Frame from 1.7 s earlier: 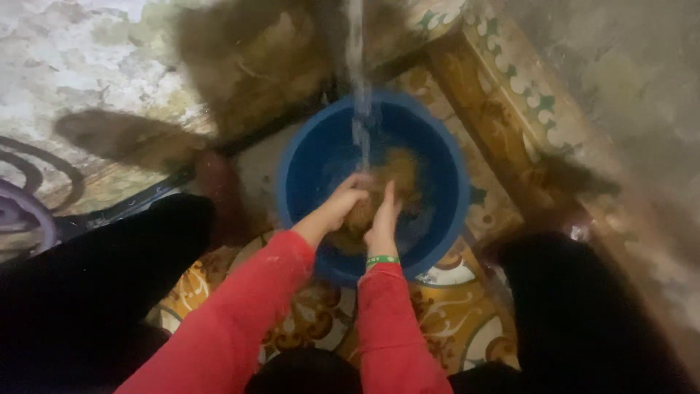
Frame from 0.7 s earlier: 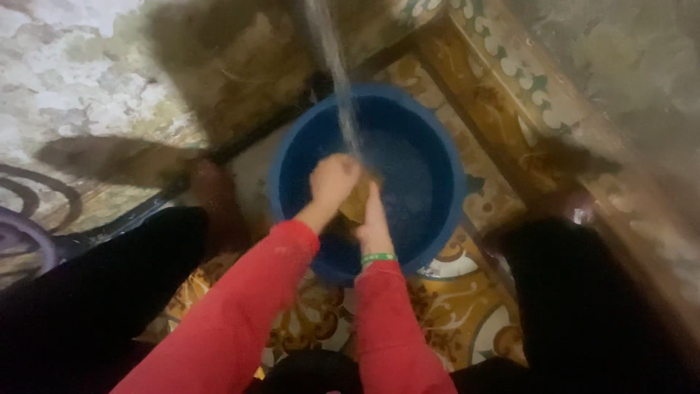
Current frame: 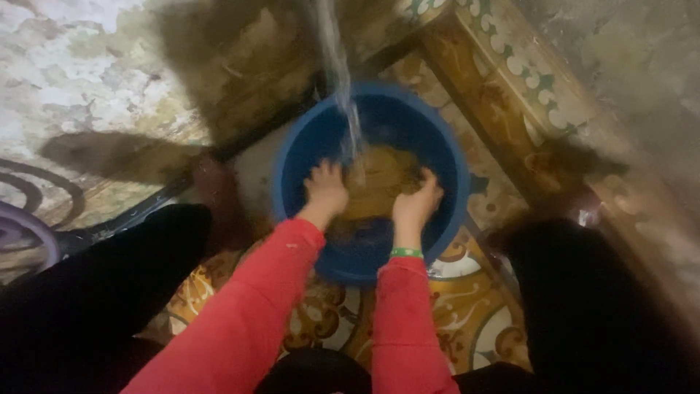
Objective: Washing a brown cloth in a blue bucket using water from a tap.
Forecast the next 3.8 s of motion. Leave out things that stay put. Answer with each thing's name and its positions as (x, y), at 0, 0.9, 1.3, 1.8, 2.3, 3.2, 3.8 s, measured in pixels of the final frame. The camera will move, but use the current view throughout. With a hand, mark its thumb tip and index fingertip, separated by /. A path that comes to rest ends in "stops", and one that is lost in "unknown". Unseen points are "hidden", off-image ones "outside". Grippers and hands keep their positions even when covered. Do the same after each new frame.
brown cloth: (374, 186) (366, 183) (366, 200) (369, 193) (367, 201) (386, 192) (400, 210)
left hand: (342, 185)/(337, 171) (390, 196)/(375, 193) (340, 180)/(329, 168) (356, 185)/(353, 171) (366, 178)/(360, 177) (365, 189)/(348, 184) (402, 207)/(397, 197)
right hand: (404, 194)/(420, 169) (386, 182)/(369, 174) (391, 177)/(395, 184) (383, 190)/(403, 182) (383, 179)/(364, 178) (410, 187)/(420, 177) (405, 197)/(403, 188)

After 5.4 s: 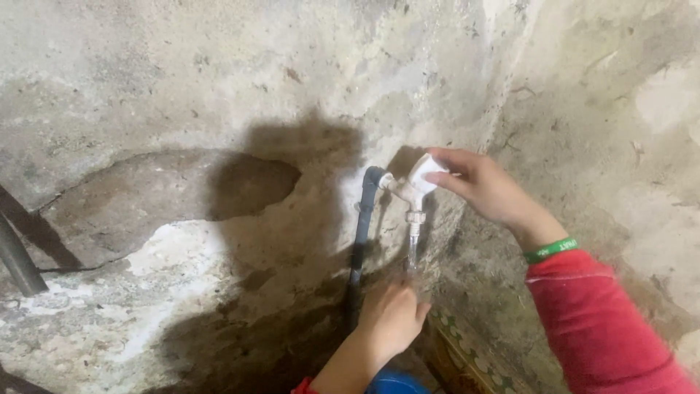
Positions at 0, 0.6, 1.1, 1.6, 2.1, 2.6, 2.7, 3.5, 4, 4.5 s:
white plastic tap handle: (428, 173) (424, 159) (424, 159) hidden hidden hidden hidden hidden hidden hidden
left hand: (427, 305)/(410, 292) (404, 337)/(401, 328) outside outside outside outside outside outside outside outside
right hand: (430, 180)/(423, 155) (426, 251)/(440, 227) outside outside outside outside outside outside outside outside

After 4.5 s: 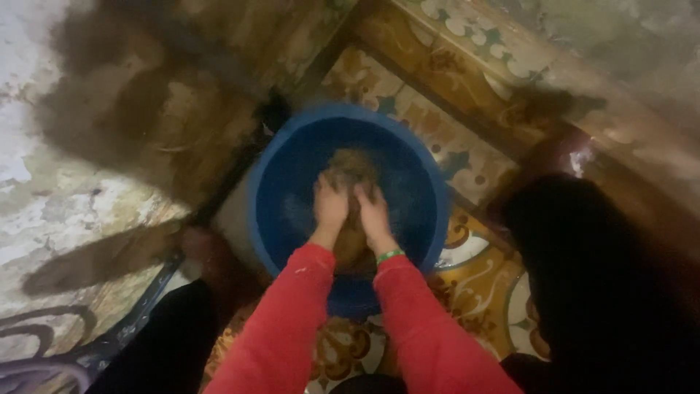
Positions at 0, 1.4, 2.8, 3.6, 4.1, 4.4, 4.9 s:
brown cloth: (351, 208) (346, 210) (347, 206) (350, 209) (339, 203) (343, 206) (335, 196)
left hand: (341, 179)/(327, 171) (328, 192)/(313, 165) (326, 181)/(325, 161) (343, 197)/(332, 180) (322, 188)/(322, 172) (322, 196)/(313, 176) (324, 187)/(324, 164)
right hand: (359, 186)/(372, 182) (365, 194)/(382, 183) (342, 183)/(349, 170) (367, 188)/(371, 174) (358, 182)/(361, 170) (358, 182)/(346, 177) (359, 178)/(361, 163)

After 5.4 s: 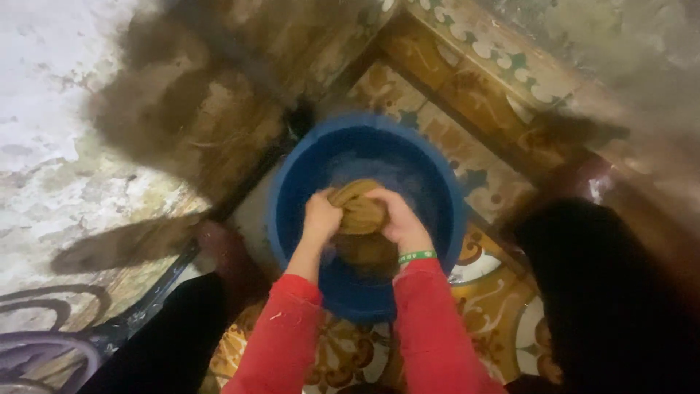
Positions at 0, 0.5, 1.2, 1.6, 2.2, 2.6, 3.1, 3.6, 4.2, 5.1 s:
brown cloth: (360, 217) (350, 212) (382, 220) (363, 217) (360, 231) (355, 240) (366, 190) (361, 204) (357, 203) (369, 191)
left hand: (336, 206)/(339, 190) (329, 179)/(342, 174) (361, 194)/(342, 176) (355, 194)/(341, 184) (359, 185)/(349, 182) (365, 177)/(357, 172) (358, 215)/(329, 213) (335, 203)/(337, 212) (336, 184)/(327, 178) (346, 188)/(332, 174)
right hand: (371, 193)/(361, 191) (349, 187)/(355, 180) (404, 166)/(408, 167) (379, 195)/(396, 191) (373, 198)/(358, 198) (366, 185)/(352, 185) (401, 201)/(406, 201) (390, 206)/(392, 207) (358, 193)/(342, 202) (365, 193)/(344, 191)

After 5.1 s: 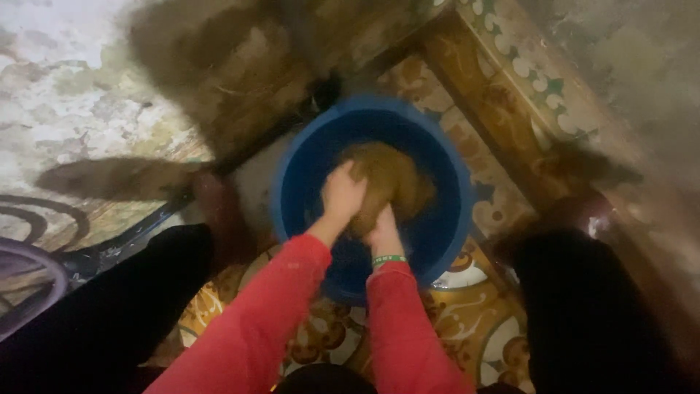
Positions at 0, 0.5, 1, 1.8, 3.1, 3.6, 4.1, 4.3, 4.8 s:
brown cloth: (383, 186) (391, 184) (377, 196) (345, 277) (383, 234) (385, 257) (386, 256) (381, 249) (380, 259)
left hand: (364, 178)/(352, 160) (369, 205)/(370, 181) (346, 223)/(349, 207) (376, 241)/(373, 223) (357, 210)/(362, 185) (364, 224)/(371, 207) (364, 238)/(369, 214) (365, 233)/(369, 214) (360, 237)/(365, 216)
right hand: (376, 187)/(355, 181) (392, 190)/(405, 192) (408, 182)/(409, 180) (357, 286)/(357, 234) (392, 258)/(398, 227) (380, 274)/(372, 250) (391, 269)/(381, 249) (375, 273)/(381, 240) (391, 263)/(376, 247)

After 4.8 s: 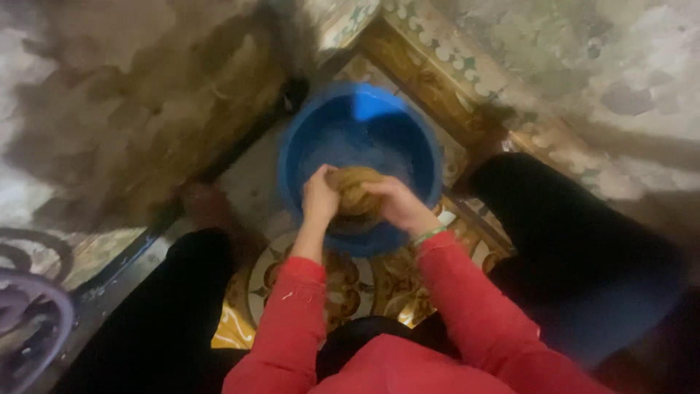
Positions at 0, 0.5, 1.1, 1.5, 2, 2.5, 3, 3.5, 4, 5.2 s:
brown cloth: (355, 194) (354, 185) (369, 146) (345, 186) (334, 193) (317, 191) (329, 181) (333, 163) (333, 174) (332, 175)
left hand: (334, 186)/(334, 169) (343, 183)/(332, 148) (264, 146)/(241, 133) (344, 165)/(331, 144) (353, 151)/(341, 141) (354, 153)/(351, 153) (313, 135)/(301, 130) (362, 169)/(356, 167) (312, 154)/(301, 151) (319, 156)/(302, 144)
right hand: (369, 186)/(354, 179) (381, 161)/(374, 167) (511, 93)/(504, 97) (361, 175)/(365, 156) (358, 153)/(361, 155) (344, 173)/(331, 176) (356, 155)/(347, 156) (357, 159)/(335, 165) (346, 158)/(346, 160) (332, 173)/(318, 173)

